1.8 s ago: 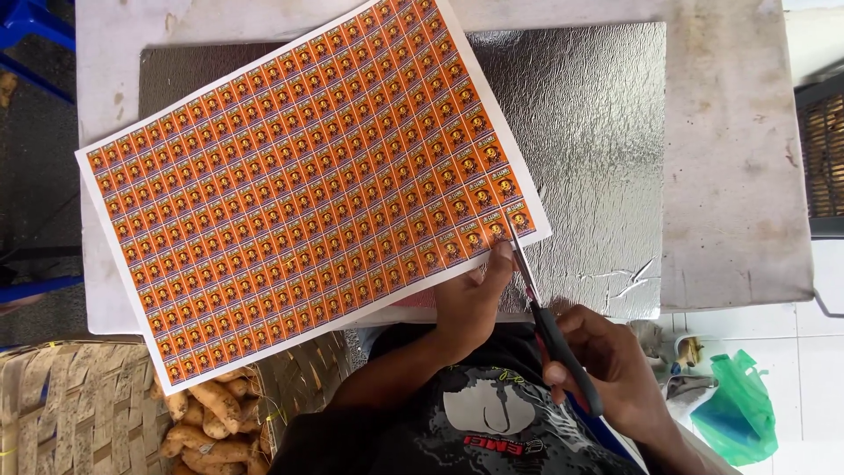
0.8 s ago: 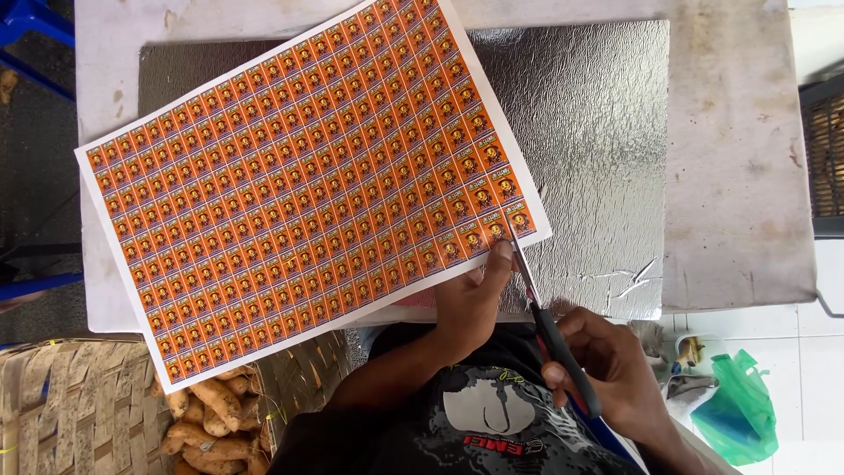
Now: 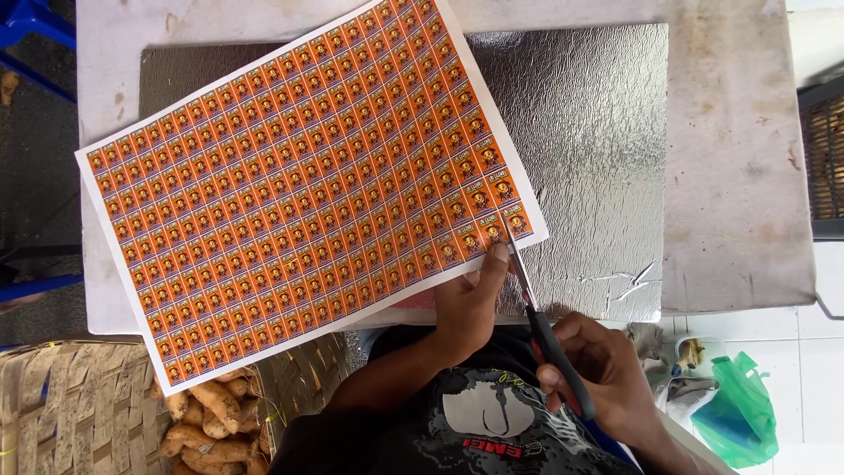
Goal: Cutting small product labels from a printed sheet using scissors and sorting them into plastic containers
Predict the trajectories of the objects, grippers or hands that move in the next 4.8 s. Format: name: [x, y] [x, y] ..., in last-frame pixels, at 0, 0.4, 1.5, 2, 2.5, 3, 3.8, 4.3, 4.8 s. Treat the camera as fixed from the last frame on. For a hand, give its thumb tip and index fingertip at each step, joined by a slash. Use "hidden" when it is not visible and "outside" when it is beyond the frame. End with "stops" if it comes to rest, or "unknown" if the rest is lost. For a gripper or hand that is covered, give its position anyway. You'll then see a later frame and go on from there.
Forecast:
black and red scissors: [538, 319] [539, 322] [537, 316] [537, 315] [535, 310] [533, 309] [531, 309] stops
left hand: [503, 252]/[505, 241] [502, 255]/[511, 268] [504, 257]/[513, 257] [500, 269]/[504, 254] [495, 252]/[498, 253] [502, 256]/[501, 250] [497, 252]/[504, 241] [497, 254]/[498, 244] [500, 255]/[499, 247]

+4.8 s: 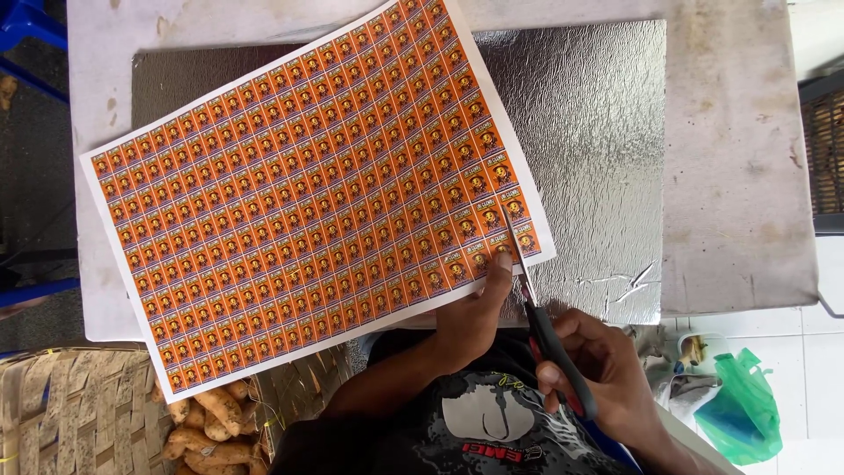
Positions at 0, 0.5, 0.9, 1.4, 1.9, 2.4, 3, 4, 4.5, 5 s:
black and red scissors: [535, 314] [536, 315] [536, 316] [537, 304] [536, 299] [536, 301] [536, 299] [536, 299] [540, 294] [540, 293]
left hand: [507, 264]/[506, 255] [507, 264]/[502, 248] [493, 295]/[484, 261] [502, 291]/[493, 266] [496, 263]/[492, 262] [498, 262]/[498, 249] [495, 256]/[498, 243] [502, 264]/[506, 251] [520, 305]/[515, 265] [518, 294]/[516, 253]
right hand: [537, 369]/[547, 360] [537, 370]/[547, 360] [536, 369]/[550, 361] [538, 357]/[540, 346] [538, 355]/[545, 343] [538, 356]/[546, 343] [535, 356]/[548, 344] [533, 354]/[550, 346] [540, 347]/[545, 339] [540, 348]/[549, 337]

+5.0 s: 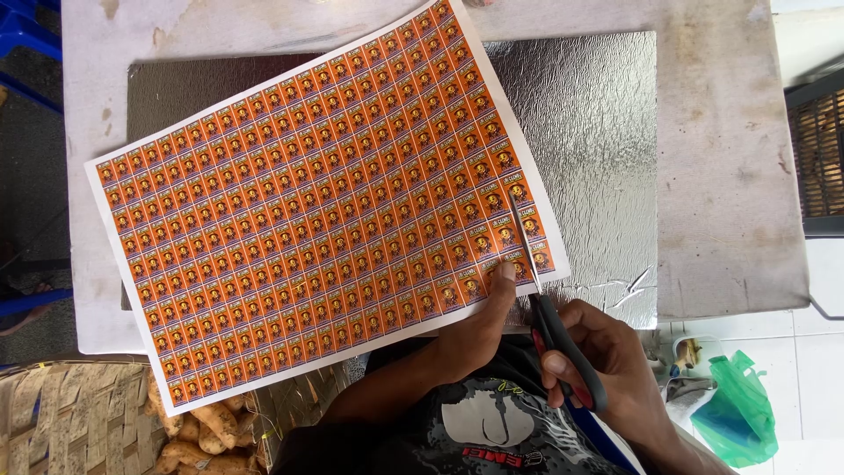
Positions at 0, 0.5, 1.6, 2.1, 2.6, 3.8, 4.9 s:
black and red scissors: [543, 303] [544, 303] [545, 293] [546, 293] [544, 293] [542, 288] [547, 279]
left hand: [520, 304]/[517, 263] [512, 277]/[525, 265] [514, 267]/[519, 289] [515, 271]/[528, 292] [515, 270]/[534, 282] [515, 271]/[537, 293] [520, 274]/[520, 278]
right hand: [545, 359]/[553, 348] [540, 356]/[555, 348] [545, 345]/[550, 336] [545, 347]/[551, 339] [541, 345]/[553, 340] [541, 340]/[552, 335] [548, 327]/[549, 325]

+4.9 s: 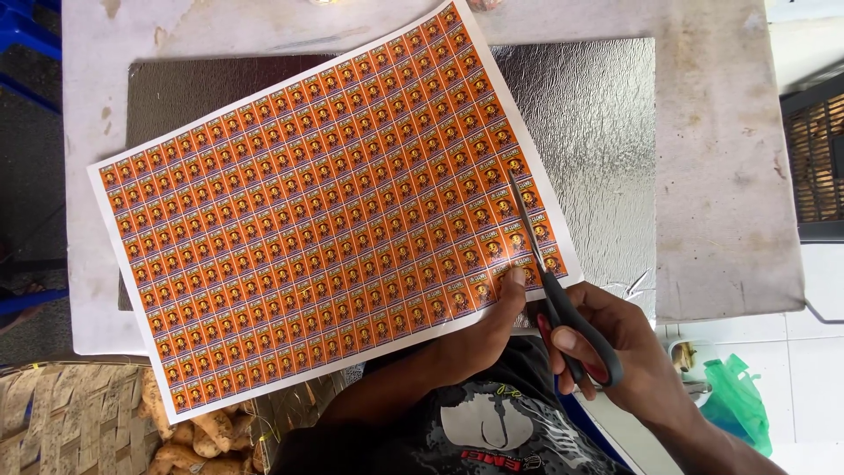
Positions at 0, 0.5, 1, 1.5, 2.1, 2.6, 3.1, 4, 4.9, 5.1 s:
black and red scissors: [550, 284] [547, 283] [548, 271] [549, 268] [548, 269] [547, 268] [546, 268] [543, 264] stops
left hand: [525, 279]/[523, 283] [522, 272]/[537, 297] [528, 275]/[542, 315] [528, 276]/[546, 339] [528, 276]/[546, 306] [528, 273]/[545, 315] [527, 276]/[539, 270] [529, 275]/[535, 295] [528, 282]/[529, 276] [530, 281]/[534, 265]
right hand: [551, 332]/[551, 329] [547, 333]/[550, 331] [558, 318]/[542, 322] [553, 312]/[544, 321] [548, 315]/[541, 318] [546, 316]/[541, 317] [544, 316]/[543, 319] [544, 311]/[531, 302] [544, 303]/[533, 304] [542, 304]/[534, 307]

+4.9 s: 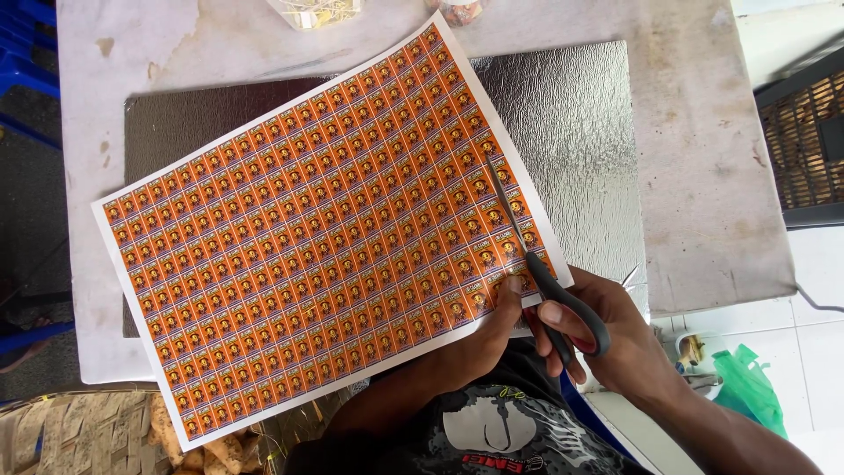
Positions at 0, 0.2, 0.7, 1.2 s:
black and red scissors: [534, 263] [535, 262] [533, 251] [536, 244]
left hand: [522, 288]/[523, 282] [524, 287]/[527, 270] [527, 280]/[536, 331] [522, 280]/[536, 310]
right hand: [539, 306]/[529, 308] [538, 307]/[531, 312] [541, 295]/[533, 298] [543, 285]/[538, 290]

